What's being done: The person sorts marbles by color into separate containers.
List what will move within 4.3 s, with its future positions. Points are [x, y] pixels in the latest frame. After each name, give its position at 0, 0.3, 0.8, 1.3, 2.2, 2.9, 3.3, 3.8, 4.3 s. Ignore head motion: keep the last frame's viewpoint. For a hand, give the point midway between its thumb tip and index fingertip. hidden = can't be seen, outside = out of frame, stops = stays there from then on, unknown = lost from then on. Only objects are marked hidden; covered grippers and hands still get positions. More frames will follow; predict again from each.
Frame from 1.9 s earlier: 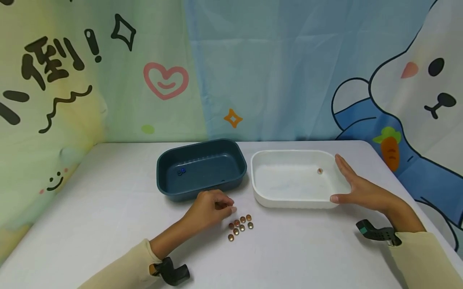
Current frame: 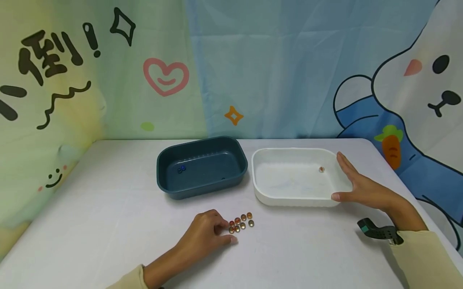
amber glass marble: [231, 230] [232, 230] [231, 227] [228, 224] [238, 226] [251, 196] [259, 186] [261, 176] [262, 169]
left hand: [238, 231] [239, 230] [237, 226] [235, 224] [246, 225] [259, 195] [267, 185] [269, 177] [269, 170]

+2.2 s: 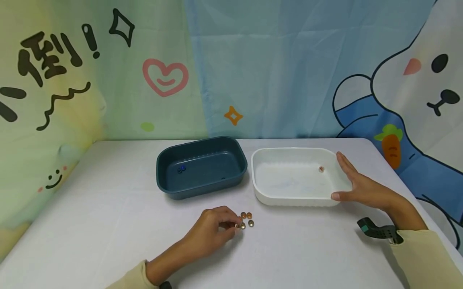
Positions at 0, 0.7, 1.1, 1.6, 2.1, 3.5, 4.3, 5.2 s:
amber glass marble: [237, 226] [250, 196] [259, 186] [260, 176] [261, 169] [332, 191] stops
left hand: [245, 225] [259, 195] [266, 185] [268, 177] [268, 170] [266, 165] [253, 189] [241, 211]

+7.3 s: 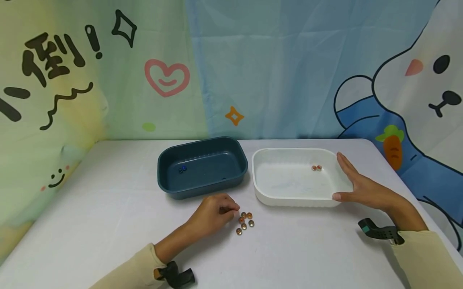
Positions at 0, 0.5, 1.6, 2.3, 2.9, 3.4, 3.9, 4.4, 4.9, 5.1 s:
amber glass marble: [237, 212] [248, 200] [261, 176] [260, 169] [261, 164] [261, 161] [317, 168] stops
left hand: [243, 210] [253, 199] [266, 175] [266, 168] [266, 162] [267, 160] [267, 161] [267, 162] [266, 169] [262, 173]

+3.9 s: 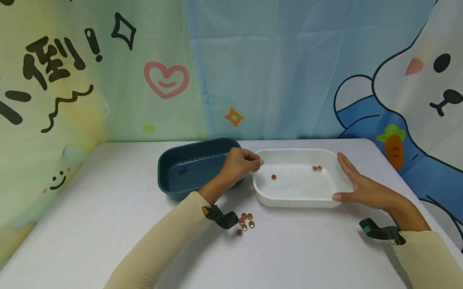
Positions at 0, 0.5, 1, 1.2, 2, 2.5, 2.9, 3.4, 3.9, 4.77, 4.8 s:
amber glass marble: [239, 232] [239, 232] [239, 232] [239, 232] [239, 232] [239, 232] [240, 233] [241, 232] [240, 231] [243, 221] [245, 220]
left hand: [267, 161] [267, 162] [266, 170] [262, 174] [250, 201] [246, 212] [246, 222] [246, 226] [248, 231] [252, 219] [252, 218]

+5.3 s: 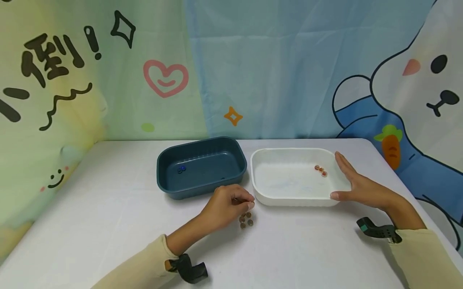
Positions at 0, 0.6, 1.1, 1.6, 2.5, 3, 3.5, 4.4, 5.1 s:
amber glass marble: [252, 202] [256, 177] [258, 170] [258, 164] [318, 172] stops
left hand: [257, 201] [262, 177] [264, 169] [264, 162] [266, 156] [266, 159] [260, 174] [249, 206] [247, 217]

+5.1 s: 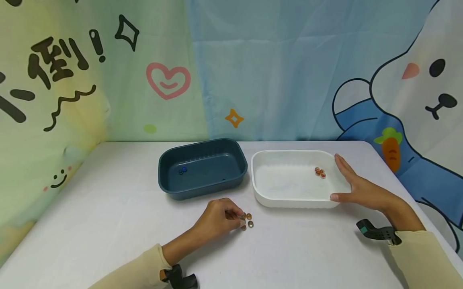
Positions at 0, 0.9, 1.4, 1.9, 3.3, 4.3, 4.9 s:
amber glass marble: [242, 221] [240, 216] [238, 213] [235, 211] [260, 198] [262, 172] [262, 168]
left hand: [248, 217] [246, 214] [246, 212] [241, 209] [266, 196] [268, 172] [268, 167]

